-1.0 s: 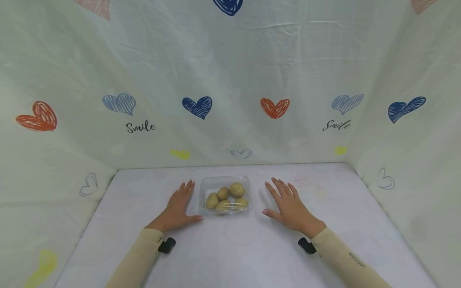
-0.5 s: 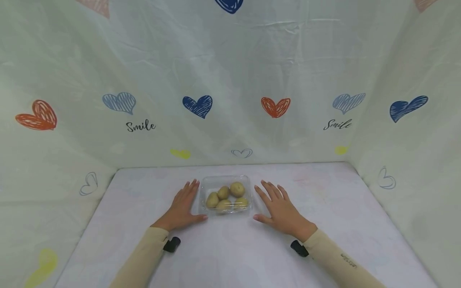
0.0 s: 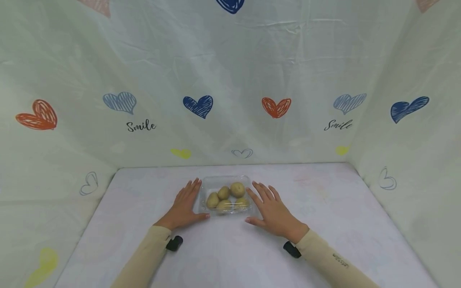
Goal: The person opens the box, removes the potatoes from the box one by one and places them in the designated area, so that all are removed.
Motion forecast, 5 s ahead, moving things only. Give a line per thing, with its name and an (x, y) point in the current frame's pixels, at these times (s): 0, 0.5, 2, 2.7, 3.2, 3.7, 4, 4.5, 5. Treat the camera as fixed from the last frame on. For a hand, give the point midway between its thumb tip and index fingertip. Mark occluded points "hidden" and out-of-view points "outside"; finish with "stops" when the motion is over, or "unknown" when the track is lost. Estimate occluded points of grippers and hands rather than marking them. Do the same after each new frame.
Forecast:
left hand: (202, 199) (204, 200) (213, 200) (214, 197) (214, 198) stops
right hand: (245, 206) (240, 207) (234, 202) stops

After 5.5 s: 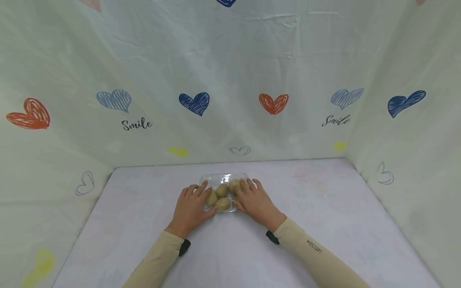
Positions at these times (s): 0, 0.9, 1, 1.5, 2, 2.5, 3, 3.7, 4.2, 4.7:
left hand: (210, 199) (209, 201) (209, 201) (209, 200) (209, 200) (209, 201) (209, 197) (205, 190) (204, 185) (200, 177)
right hand: (233, 197) (236, 197) (236, 197) (236, 196) (237, 194) (238, 199) (240, 194) (242, 188) (244, 181) (245, 175)

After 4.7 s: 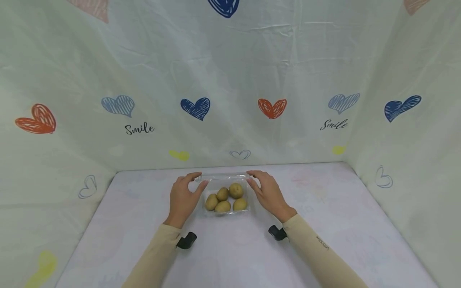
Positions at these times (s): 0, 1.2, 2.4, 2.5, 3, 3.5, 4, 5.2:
left hand: (201, 180) (196, 179) (196, 195) stops
right hand: (245, 177) (247, 169) (245, 167) (245, 166) (244, 165) (244, 163) (243, 163) (236, 190)

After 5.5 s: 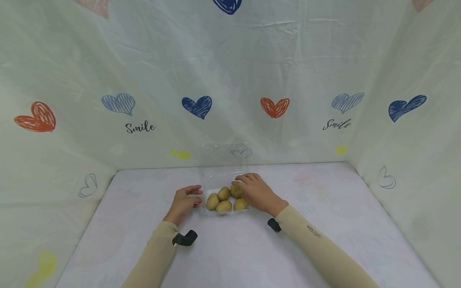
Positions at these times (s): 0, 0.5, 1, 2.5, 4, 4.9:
round potato with a dark spot: (237, 190) (236, 190) (236, 190) (237, 193) (273, 184) (277, 185)
right hand: (236, 191) (234, 191) (234, 192) (234, 198) (270, 188) (275, 186)

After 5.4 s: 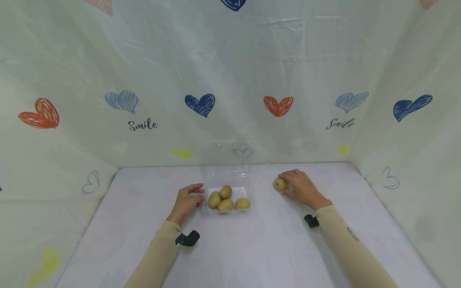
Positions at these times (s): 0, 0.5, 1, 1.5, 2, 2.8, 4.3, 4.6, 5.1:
right hand: (280, 185) (281, 185) (282, 185) (282, 184) (274, 183) (242, 195) (234, 203) stops

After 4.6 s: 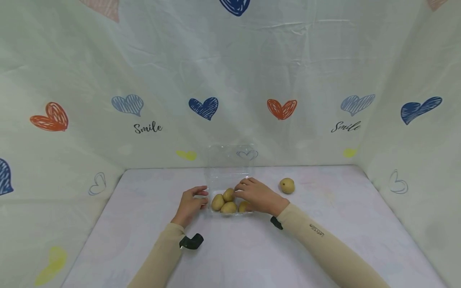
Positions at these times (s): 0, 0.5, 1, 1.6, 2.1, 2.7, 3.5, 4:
oval yellow potato: (245, 206) (245, 207) (245, 205) (245, 204) (245, 204) (244, 205) (250, 196) (270, 195)
right hand: (237, 205) (239, 206) (241, 203) (242, 207) (240, 207) (239, 204) (246, 199) (265, 199)

